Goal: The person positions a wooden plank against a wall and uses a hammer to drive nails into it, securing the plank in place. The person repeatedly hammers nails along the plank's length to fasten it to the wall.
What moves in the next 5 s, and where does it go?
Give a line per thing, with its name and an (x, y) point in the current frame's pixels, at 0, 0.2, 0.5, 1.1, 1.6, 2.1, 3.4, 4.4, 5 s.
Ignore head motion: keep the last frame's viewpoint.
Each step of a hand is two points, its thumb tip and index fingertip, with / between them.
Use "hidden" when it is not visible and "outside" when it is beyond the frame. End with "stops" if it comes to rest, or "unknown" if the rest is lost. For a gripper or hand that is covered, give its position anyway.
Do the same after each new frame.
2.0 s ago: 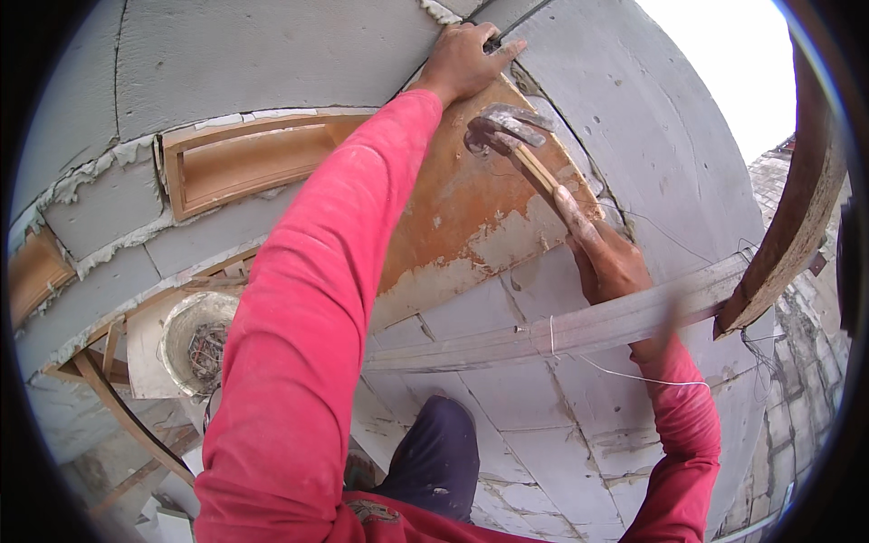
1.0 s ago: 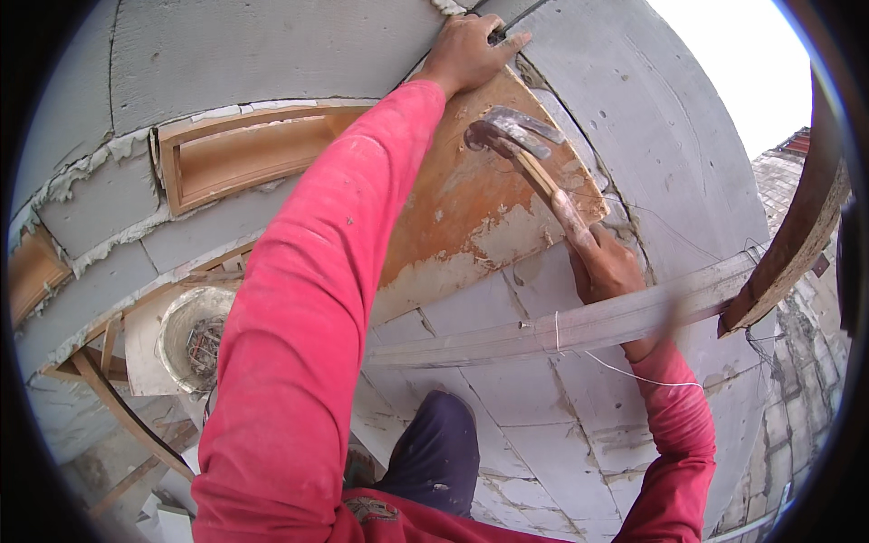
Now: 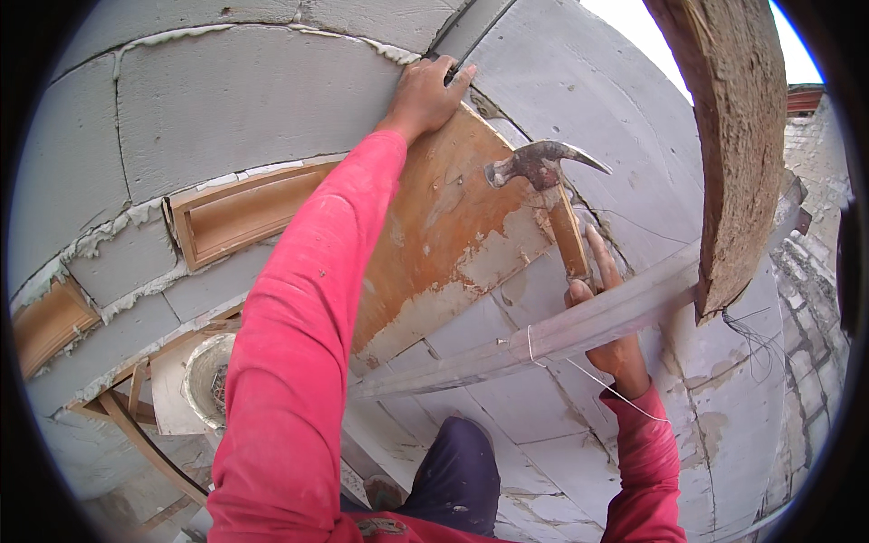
claw hammer with wooden handle: (561, 217) (587, 238) (589, 256) (589, 268) (599, 262) (519, 292) (438, 458) (305, 391) (301, 382)
white bucket holding tools and wire: (215, 380) (215, 380) (215, 380) (215, 380) (215, 380) (215, 380) (215, 380) (193, 432) (138, 529)
plywood board with one whitish face: (171, 387) (171, 387) (171, 387) (171, 387) (171, 387) (171, 387) (171, 387) (245, 372) (213, 384)
left hand: (472, 73)/(450, 64) (467, 77)/(455, 53) (443, 165)/(435, 134) (438, 204)/(434, 200) (472, 295)/(426, 220) (406, 245)/(413, 238) (164, 435)/(168, 438) (184, 488)/(178, 470) outside
right hand: (577, 280)/(589, 230) (583, 315)/(580, 293) (584, 330)/(573, 324) (572, 335)/(565, 327) (556, 320)/(563, 310) (532, 345)/(532, 352) (435, 485)/(442, 481) (292, 389)/(298, 389) (287, 394)/(287, 385)

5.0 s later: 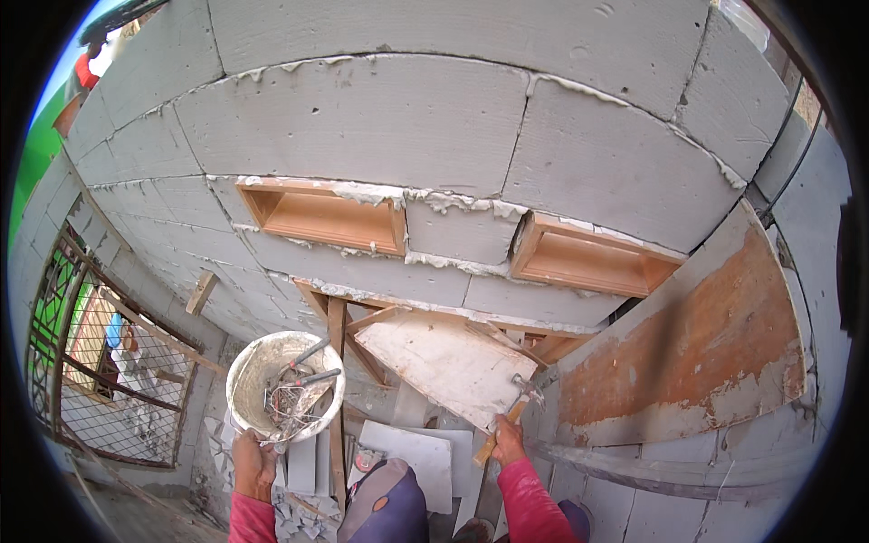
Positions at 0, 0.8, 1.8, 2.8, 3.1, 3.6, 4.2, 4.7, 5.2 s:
claw hammer with wooden handle: (512, 414) (506, 463) outside hidden outside hidden hidden hidden hidden
white bucket holding tools and wire: (285, 387) (271, 394) (459, 384) stops
plywood board with one whitish face: (445, 364) (431, 386) (488, 394) (137, 526) hidden hidden hidden hidden hidden
left hand: (255, 432)/(258, 421) (238, 442)/(244, 437) (421, 397)/(418, 389) (196, 459)/(232, 462) (34, 322)/(58, 319) unknown
right hand: (494, 415)/(499, 408) (495, 452)/(488, 450) outside unknown

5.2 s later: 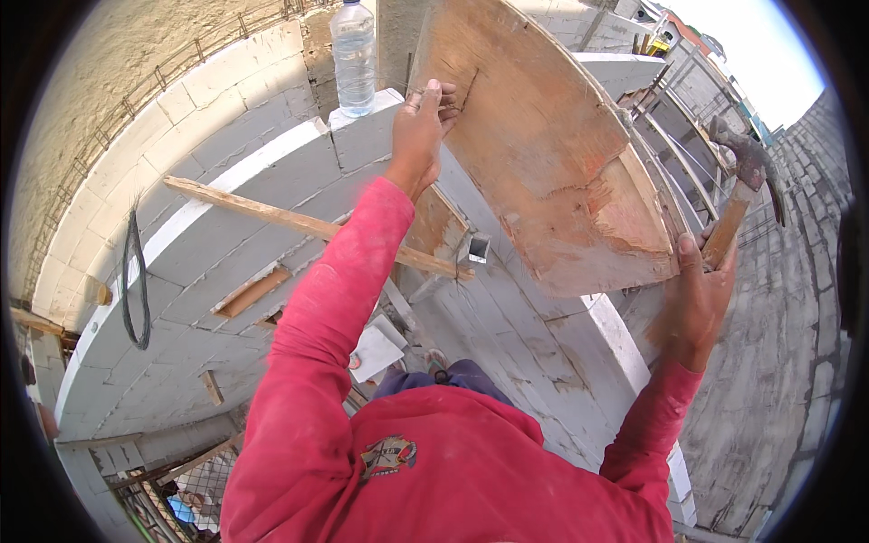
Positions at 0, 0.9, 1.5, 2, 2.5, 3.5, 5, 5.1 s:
claw hammer with wooden handle: (726, 228) (576, 220) (562, 196) (556, 201) (529, 209) (577, 197) stops
plywood board with one whitish face: (543, 156) (480, 179) (472, 173) (466, 184) (453, 185) (474, 184) (470, 176) (470, 175)
left hand: (434, 86)/(449, 89) (420, 175)/(435, 176) (408, 164)/(422, 164) (433, 189)/(441, 206) (436, 196)/(450, 202) (449, 197)/(448, 212) (452, 183)/(444, 199) (455, 183)/(445, 200)
right hand: (687, 231)/(703, 229) (557, 248)/(578, 245) (547, 219)/(566, 219) (540, 220)/(559, 215) (525, 227)/(543, 220) (554, 223)/(568, 225) stops

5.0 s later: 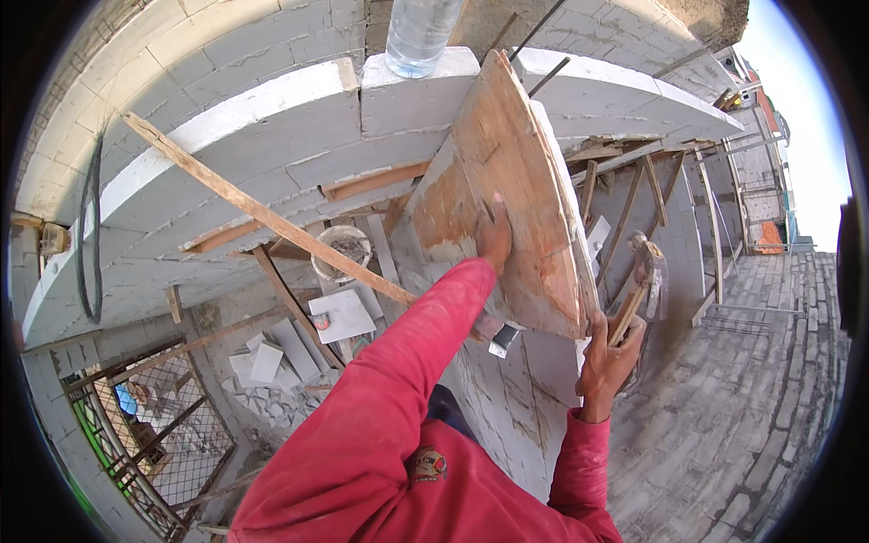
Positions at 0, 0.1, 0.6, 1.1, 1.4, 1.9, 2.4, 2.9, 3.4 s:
claw hammer with wooden handle: (634, 299) (634, 299) (617, 299) (598, 292) (600, 291) (657, 293) (621, 342) (606, 348) (610, 315)
plywood board with one whitish face: (524, 204) (525, 204) (527, 205) (531, 213) (526, 201) (526, 196) (501, 219) (517, 218) (525, 199)
left hand: (498, 196)/(479, 202) (501, 200)/(480, 205) (572, 233)/(518, 186) (565, 231)/(519, 179) (570, 236)/(513, 185) (584, 241)/(516, 201) (525, 246)/(497, 203) (539, 232)/(512, 194) (563, 227)/(513, 189)
right hand: (598, 314)/(610, 323) (598, 314)/(610, 322) (590, 321)/(599, 322) (598, 318)/(608, 305) (595, 316)/(607, 302) (629, 305)/(637, 303) (585, 351)/(587, 344) (545, 365)/(574, 341) (562, 322)/(579, 312)

